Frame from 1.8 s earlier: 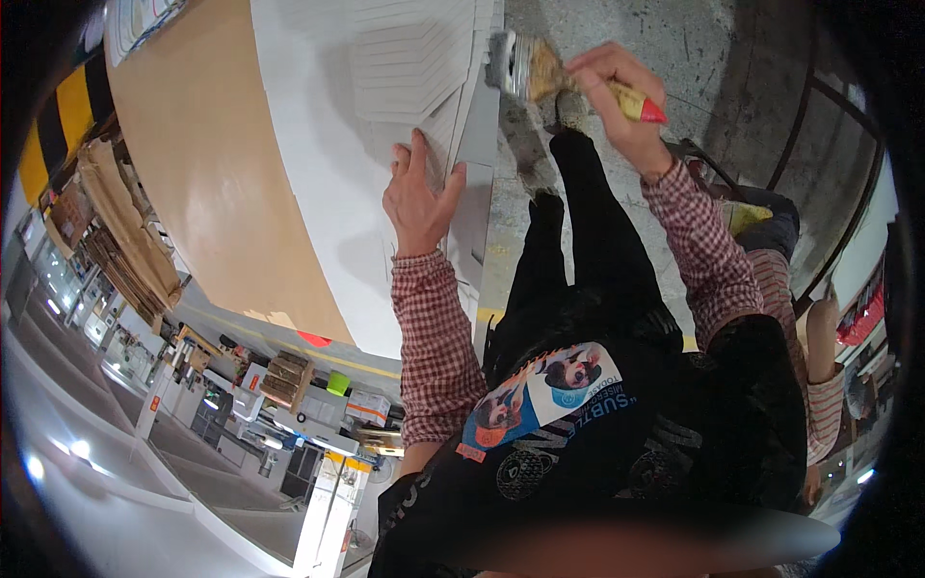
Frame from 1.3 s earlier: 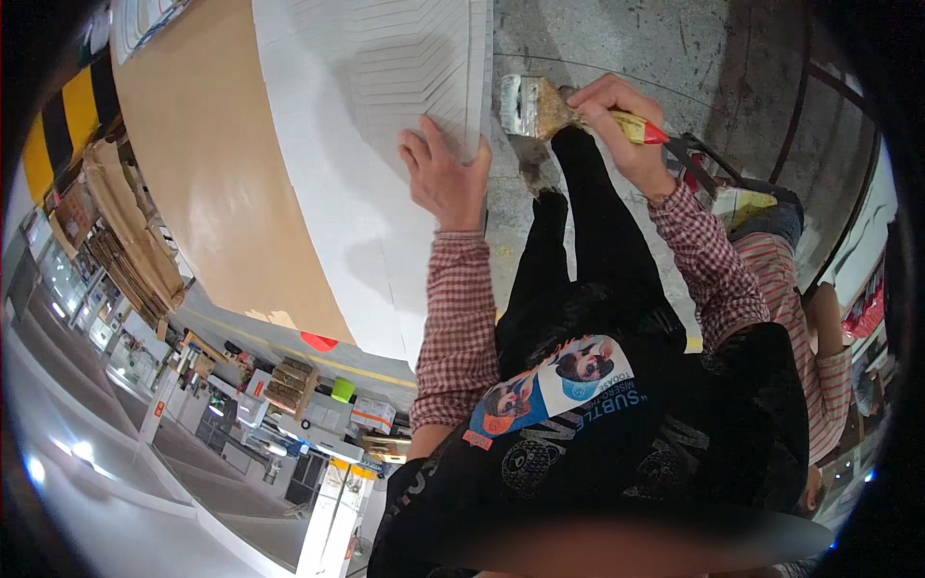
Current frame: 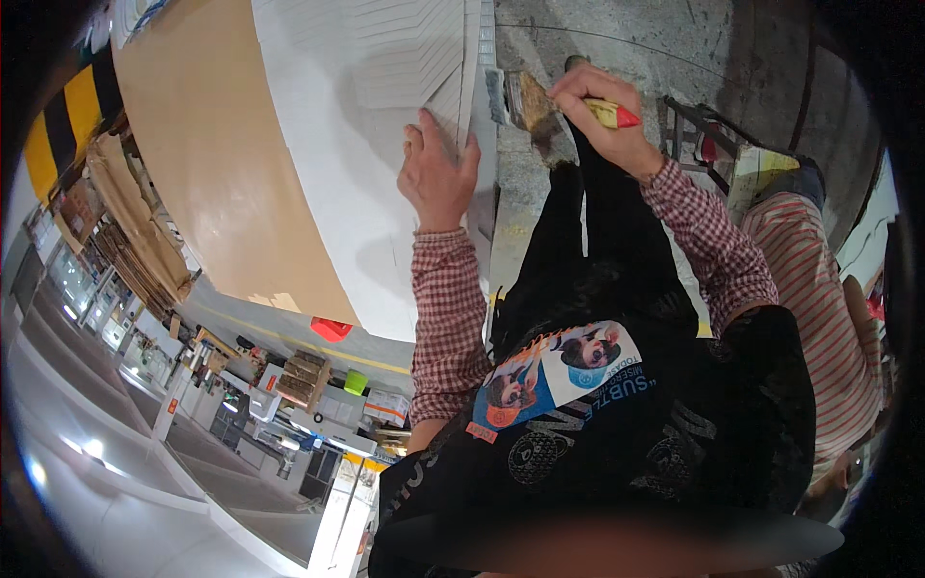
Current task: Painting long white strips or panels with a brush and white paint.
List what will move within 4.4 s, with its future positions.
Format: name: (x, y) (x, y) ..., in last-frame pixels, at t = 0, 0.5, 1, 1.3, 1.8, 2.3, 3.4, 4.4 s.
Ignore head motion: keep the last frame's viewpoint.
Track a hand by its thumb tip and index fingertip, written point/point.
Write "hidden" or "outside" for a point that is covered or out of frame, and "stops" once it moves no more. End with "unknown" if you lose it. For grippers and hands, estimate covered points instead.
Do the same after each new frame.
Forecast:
wide paintbrush with red-tipped yellow handle: (554, 104) (571, 97) (555, 123) (551, 107) (577, 154) (553, 141) (555, 172) (573, 227)
left hand: (475, 142)/(424, 114) (487, 173)/(423, 150) (465, 179)/(422, 145) (472, 173)/(427, 140) (504, 185)/(438, 168) (471, 211)/(431, 178) (472, 237)/(429, 212) (498, 212)/(449, 195)
right hand: (562, 96)/(568, 97) (586, 92)/(588, 97) (565, 117)/(568, 116) (565, 103)/(568, 107) (595, 149)/(596, 153) (558, 140)/(560, 140) (566, 174)/(571, 174) (583, 228)/(586, 228)

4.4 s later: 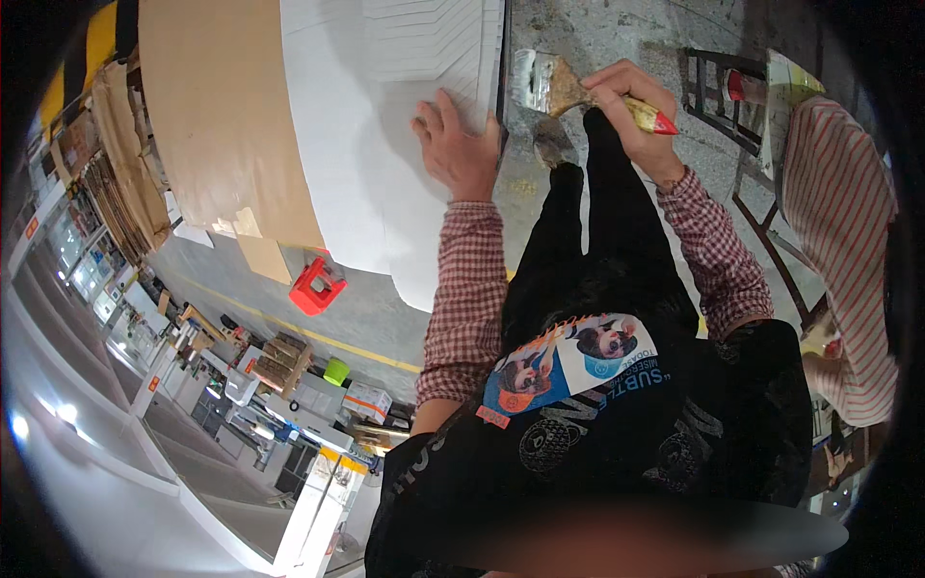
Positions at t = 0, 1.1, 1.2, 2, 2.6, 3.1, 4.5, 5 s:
wide paintbrush with red-tipped yellow handle: (582, 92) (560, 93) (559, 111) (566, 108) (557, 135) (581, 183) (583, 211) (554, 180)
left hand: (494, 120)/(438, 94) (472, 156)/(433, 120) (476, 154)/(434, 119) (478, 188)/(428, 155) (479, 182)/(442, 149) (498, 201)/(431, 185) (504, 207)/(446, 189) (474, 216)/(444, 181)
right hand: (596, 92)/(599, 96) (572, 92)/(574, 93) (570, 109)/(573, 108) (577, 110)/(581, 109) (564, 134)/(570, 131) (592, 177)/(596, 180) (597, 211)/(597, 212) (564, 181)/(568, 183)

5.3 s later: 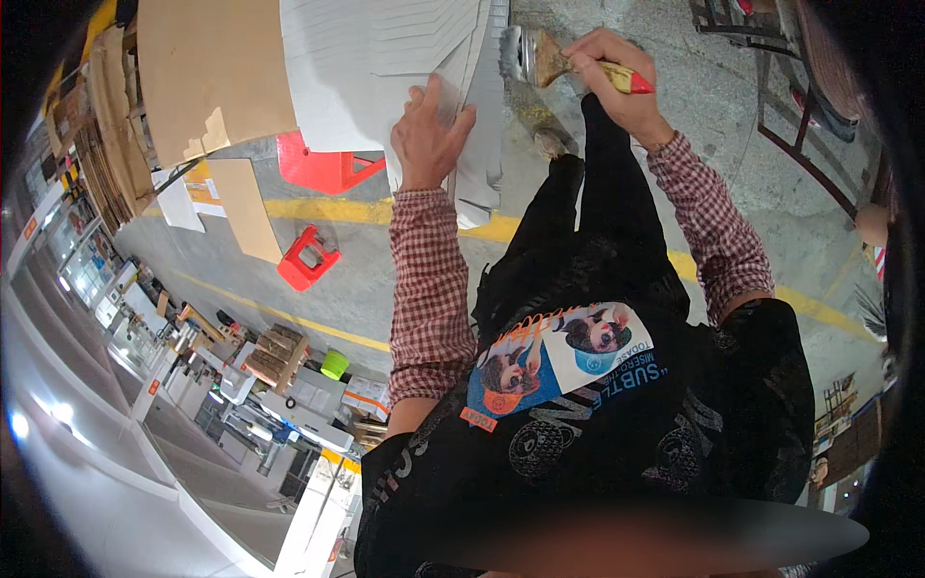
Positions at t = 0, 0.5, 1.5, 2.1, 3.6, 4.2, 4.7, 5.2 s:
wide paintbrush with red-tipped yellow handle: (567, 62) (595, 89) (556, 75) (596, 123) (579, 111) (581, 121) (578, 131) (584, 143)
left hand: (471, 110)/(434, 76) (498, 109)/(440, 78) (472, 124)/(444, 86) (512, 117)/(467, 82) (487, 130)/(456, 81) (489, 121)/(466, 83) (499, 118)/(477, 86) (498, 119)/(470, 87)
right hand: (577, 56)/(578, 59) (608, 87)/(608, 92) (565, 71)/(569, 75) (610, 120)/(609, 122) (589, 109)/(585, 108) (586, 121)/(588, 118) (582, 130)/(583, 126) (587, 143)/(587, 139)

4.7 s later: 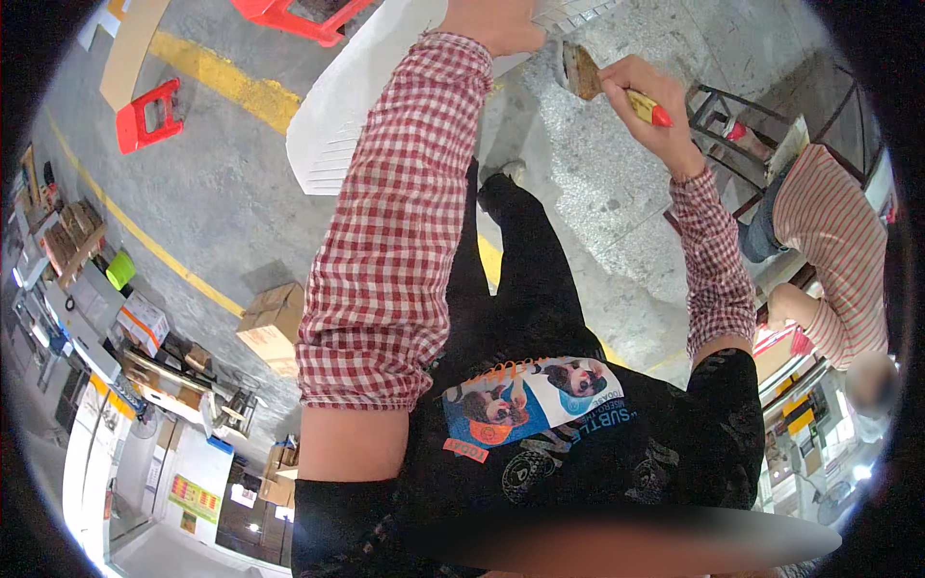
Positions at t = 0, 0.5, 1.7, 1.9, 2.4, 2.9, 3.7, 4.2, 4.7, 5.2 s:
wide paintbrush with red-tipped yellow handle: (604, 84) (604, 97) (615, 66) (625, 68) (639, 56) (623, 69) (741, 136) (799, 43) hidden hidden
left hand: (525, 23)/outside (523, 23)/outside (523, 26)/outside (521, 28)/outside (522, 26)/outside (518, 26)/outside (496, 73)/(471, 13) outside unknown
right hand: (610, 86)/(613, 84) (608, 99)/(611, 96) (624, 68)/(623, 65) (632, 71)/(633, 70) (653, 55)/(650, 57) (634, 69)/(632, 70) (784, 176)/(763, 150) (817, 70)/(813, 66) unknown

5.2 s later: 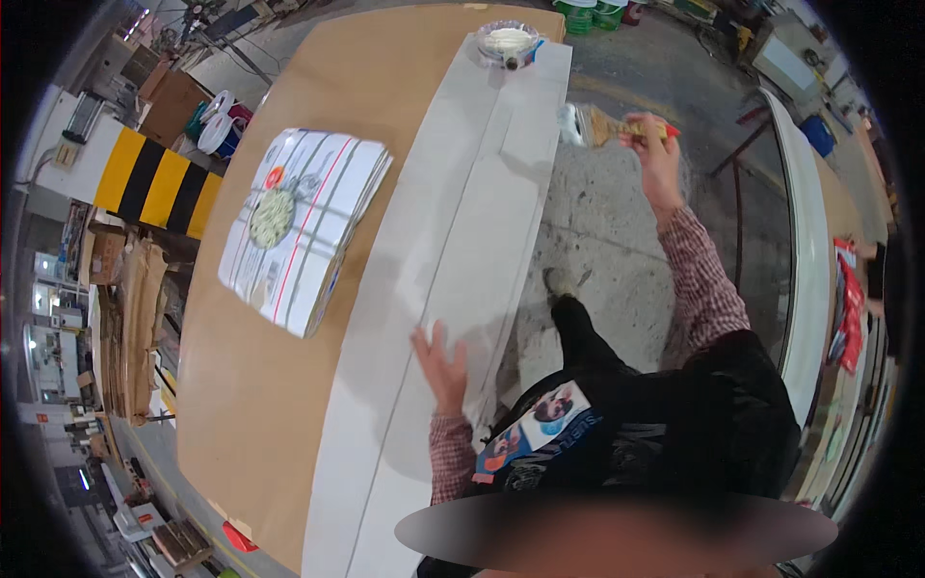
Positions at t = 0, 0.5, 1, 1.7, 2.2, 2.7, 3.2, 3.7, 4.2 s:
wide paintbrush with red-tipped yellow handle: (613, 127) (521, 29) (500, 46) (494, 27) (499, 36) (548, 102) (608, 216) (584, 211) (580, 211)
left hand: (462, 342)/(440, 323) (477, 285)/(448, 270) (496, 297)/(465, 287) (498, 303)/(466, 295) (509, 299)/(480, 286) (514, 271)/(491, 241) (527, 263)/(500, 234) (515, 266)/(503, 239) (520, 270)/(505, 242)
right hand: (648, 119)/(633, 119) (517, 16)/(518, 14) (491, 41)/(494, 35) (488, 23)/(493, 18) (491, 18)/(497, 18) (615, 26)/(602, 34) (630, 203)/(624, 209) (589, 202)/(589, 207) (584, 205)/(589, 207)

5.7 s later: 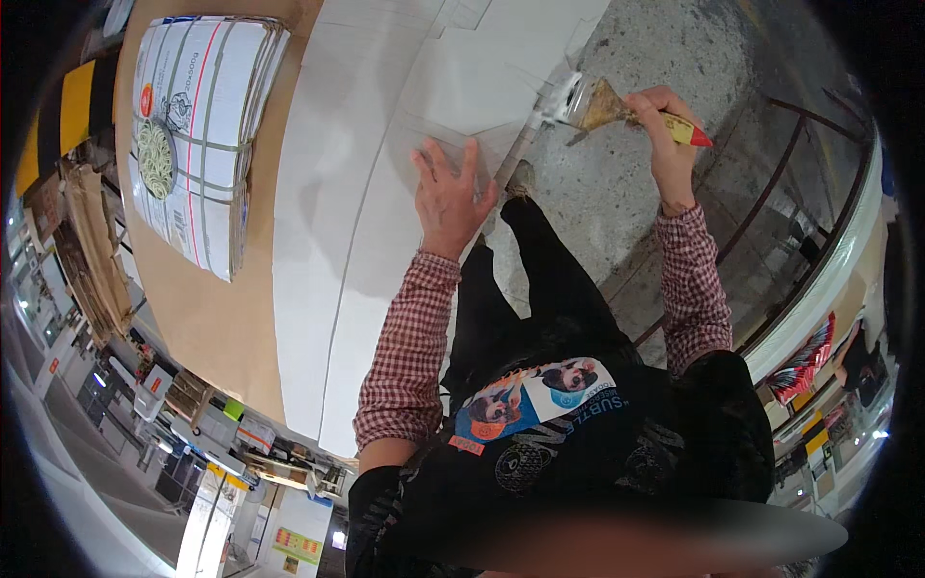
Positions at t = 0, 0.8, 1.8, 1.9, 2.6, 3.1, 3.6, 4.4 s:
wide paintbrush with red-tipped yellow handle: (622, 110) (597, 145) (576, 210) (580, 208) (563, 200) (553, 222) (534, 257) (492, 284)
left hand: (488, 181)/(473, 138) (486, 176)/(475, 135) (492, 187)/(464, 147) (490, 193)/(459, 154) (468, 196)/(459, 164) (463, 237)/(432, 200) (448, 229)/(436, 198) (430, 261)/(415, 232)
right hand: (628, 102)/(629, 110) (606, 135)/(612, 142) (582, 209)/(587, 217) (586, 204)/(591, 213) (568, 204)/(570, 211) (561, 225)/(563, 232) (534, 261)/(537, 266) (499, 282)/(502, 285)

